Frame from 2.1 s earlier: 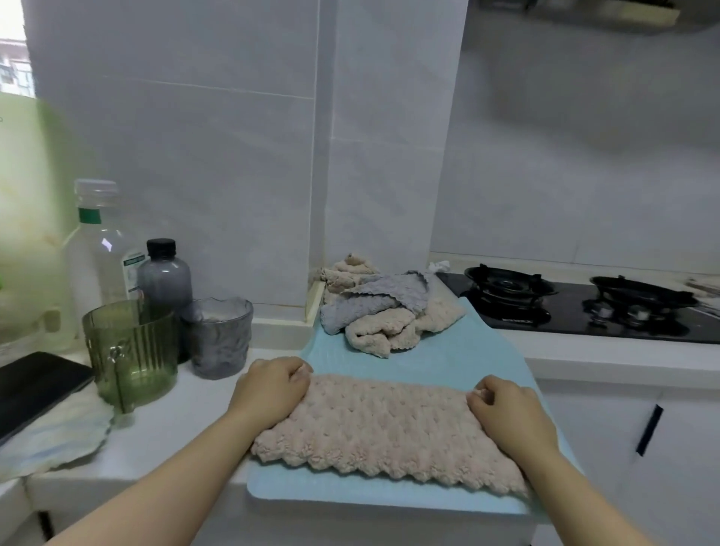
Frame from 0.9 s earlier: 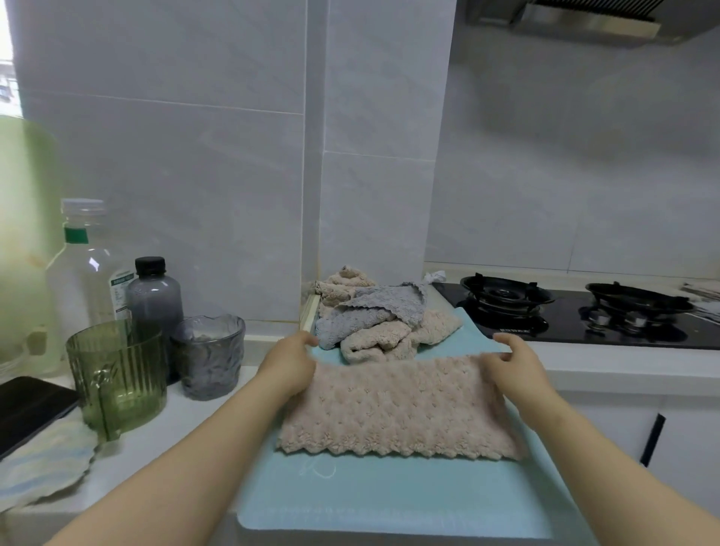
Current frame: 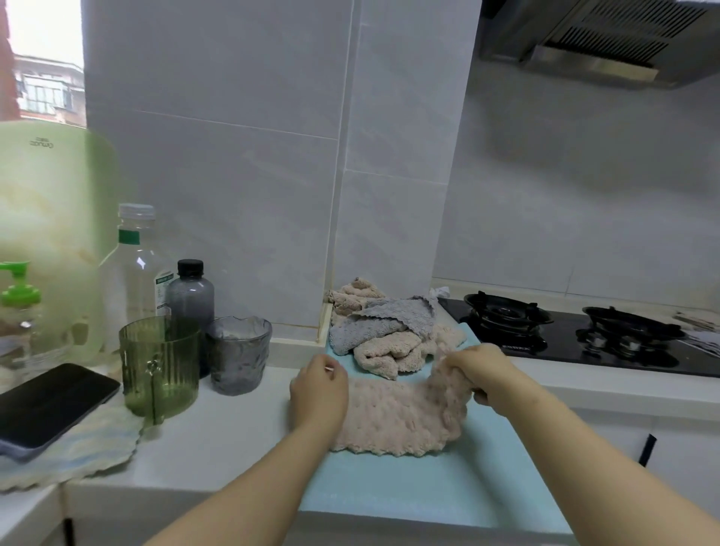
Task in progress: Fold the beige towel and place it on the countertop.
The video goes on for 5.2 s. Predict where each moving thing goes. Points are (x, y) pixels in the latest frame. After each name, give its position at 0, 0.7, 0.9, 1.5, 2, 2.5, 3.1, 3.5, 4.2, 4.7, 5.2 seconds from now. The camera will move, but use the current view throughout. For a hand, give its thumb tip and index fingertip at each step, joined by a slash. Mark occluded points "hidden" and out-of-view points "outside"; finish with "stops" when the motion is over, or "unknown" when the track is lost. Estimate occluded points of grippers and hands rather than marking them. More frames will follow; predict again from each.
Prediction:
beige towel: (396, 414) (359, 408) (363, 411) (361, 410) (363, 409) (374, 395) (389, 397) (406, 387) (385, 402) (384, 405) (374, 404)
left hand: (338, 362)/(341, 363) (330, 392)/(335, 379) (343, 354)/(345, 332) (353, 396)/(355, 378) (354, 398)/(353, 372) (369, 385)/(324, 331) (375, 393)/(338, 355) (382, 341)/(362, 343) (361, 354)/(359, 350) (376, 390)/(376, 361) (351, 400)/(360, 371)
right hand: (453, 369)/(462, 370) (390, 379)/(387, 386) (386, 359)/(381, 350) (369, 400)/(373, 384) (372, 401)/(389, 402) (388, 398)/(393, 365) (404, 395)/(402, 378) (436, 403)/(406, 362) (404, 394)/(417, 366) (403, 396)/(405, 358) (401, 393)/(400, 366)

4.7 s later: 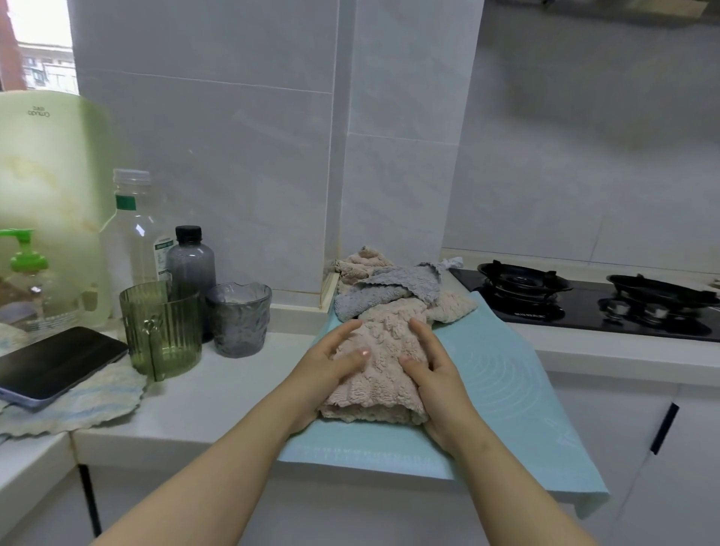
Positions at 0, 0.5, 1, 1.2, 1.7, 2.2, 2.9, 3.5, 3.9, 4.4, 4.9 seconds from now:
beige towel: (379, 366) (370, 367) (374, 373) (411, 376) (699, 378) outside outside outside outside (694, 279) (691, 287)
left hand: (371, 351)/(372, 323) (347, 362)/(357, 334) (364, 371)/(364, 332) (393, 364)/(397, 331) (684, 358)/(671, 337) outside outside outside outside (680, 278)/(679, 267) (679, 284)/(670, 277)
right hand: (399, 357)/(401, 319) (398, 355)/(398, 329) (402, 371)/(389, 358) (439, 376)/(426, 359) outside outside outside outside outside (713, 277)/(702, 267) (712, 284)/(708, 276)

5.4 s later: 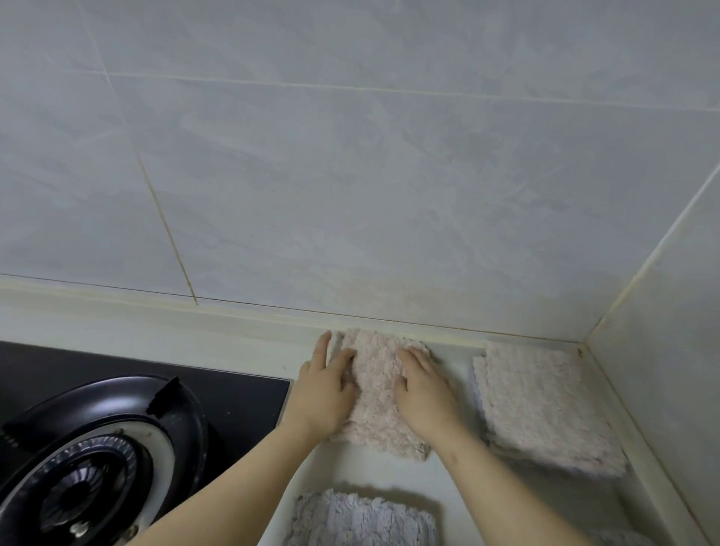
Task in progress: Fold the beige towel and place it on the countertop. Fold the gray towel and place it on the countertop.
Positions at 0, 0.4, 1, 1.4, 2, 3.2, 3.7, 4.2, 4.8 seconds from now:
left hand: (347, 374)/(354, 342) (350, 378)/(349, 351) (331, 399)/(336, 364) outside unknown
right hand: (399, 371)/(398, 339) (402, 378)/(405, 349) (398, 412)/(397, 386) outside unknown

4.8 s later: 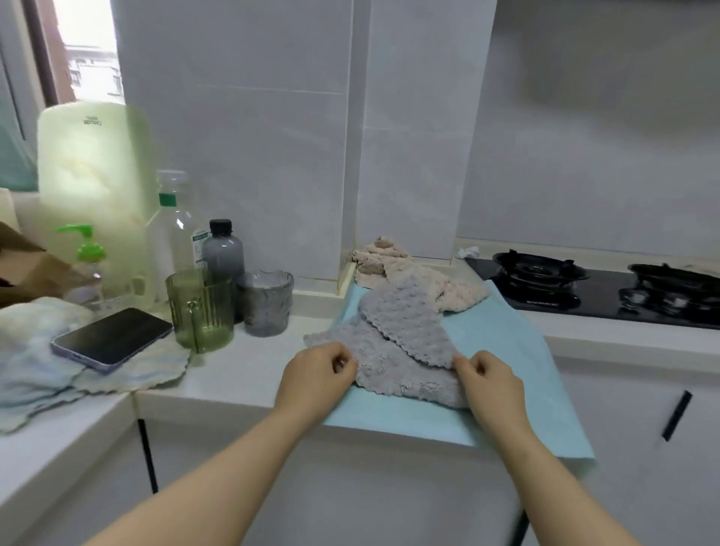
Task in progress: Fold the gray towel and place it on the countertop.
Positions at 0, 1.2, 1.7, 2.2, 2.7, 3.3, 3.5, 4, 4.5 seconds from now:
gray towel: (396, 343) (406, 389) (393, 395) (397, 399) (408, 396) (418, 395) (420, 382) (423, 376) (418, 359)
left hand: (353, 356)/(353, 365) (401, 376)/(396, 384) (362, 343)/(362, 349) (365, 327)/(348, 319) (357, 312)/(354, 313) (346, 319)/(368, 320) (351, 303)/(360, 296) (370, 318)/(368, 291) (384, 388)/(389, 365)
right hand: (458, 355)/(472, 381) (488, 382)/(488, 379) (399, 363)/(402, 372) (404, 359)/(411, 358) (436, 333)/(452, 342) (505, 345)/(489, 338) (510, 327)/(502, 320) (489, 332)/(489, 313) (427, 398)/(421, 376)

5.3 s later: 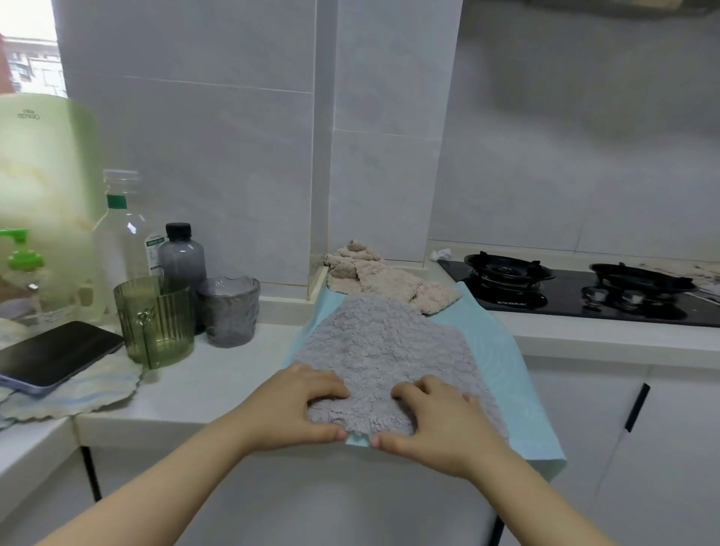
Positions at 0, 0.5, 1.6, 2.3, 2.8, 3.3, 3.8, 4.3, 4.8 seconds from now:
gray towel: (385, 362) (385, 361) (396, 368) (400, 375) (393, 385) stops
left hand: (348, 430)/(359, 387) (314, 393)/(334, 379) (295, 372)/(302, 363) (323, 312)/(324, 316) (324, 331)/(329, 334) (329, 324)/(326, 327) (334, 326)/(328, 330) (325, 314)/(320, 327) (326, 329)/(324, 323)
right hand: (367, 436)/(386, 392) (395, 401)/(406, 400) (488, 381)/(493, 398) (477, 335)/(482, 356) (471, 347)/(465, 345) (467, 352)/(467, 351) (471, 349)/(468, 351) stops

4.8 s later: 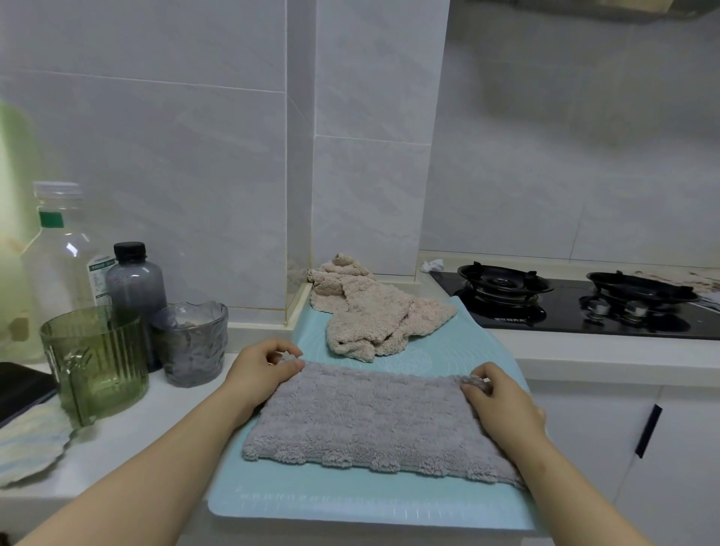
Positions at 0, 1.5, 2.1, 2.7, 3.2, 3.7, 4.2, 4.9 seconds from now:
gray towel: (380, 421) (392, 413) (320, 408) (316, 420) (328, 419) (325, 415) (323, 409) (322, 402)
left hand: (305, 361)/(303, 355) (361, 379)/(340, 338) (295, 377)/(306, 347) (312, 393)/(320, 362) (322, 384)/(326, 361) (304, 391)/(311, 366) (303, 388)/(288, 368) (290, 401)/(276, 377)
right hand: (465, 378)/(469, 385) (449, 360)/(456, 320) (368, 355)/(363, 355) (338, 372)/(339, 360) (331, 387)/(343, 358) (338, 388)/(348, 366) (346, 389)/(365, 389) (331, 393)/(379, 356)

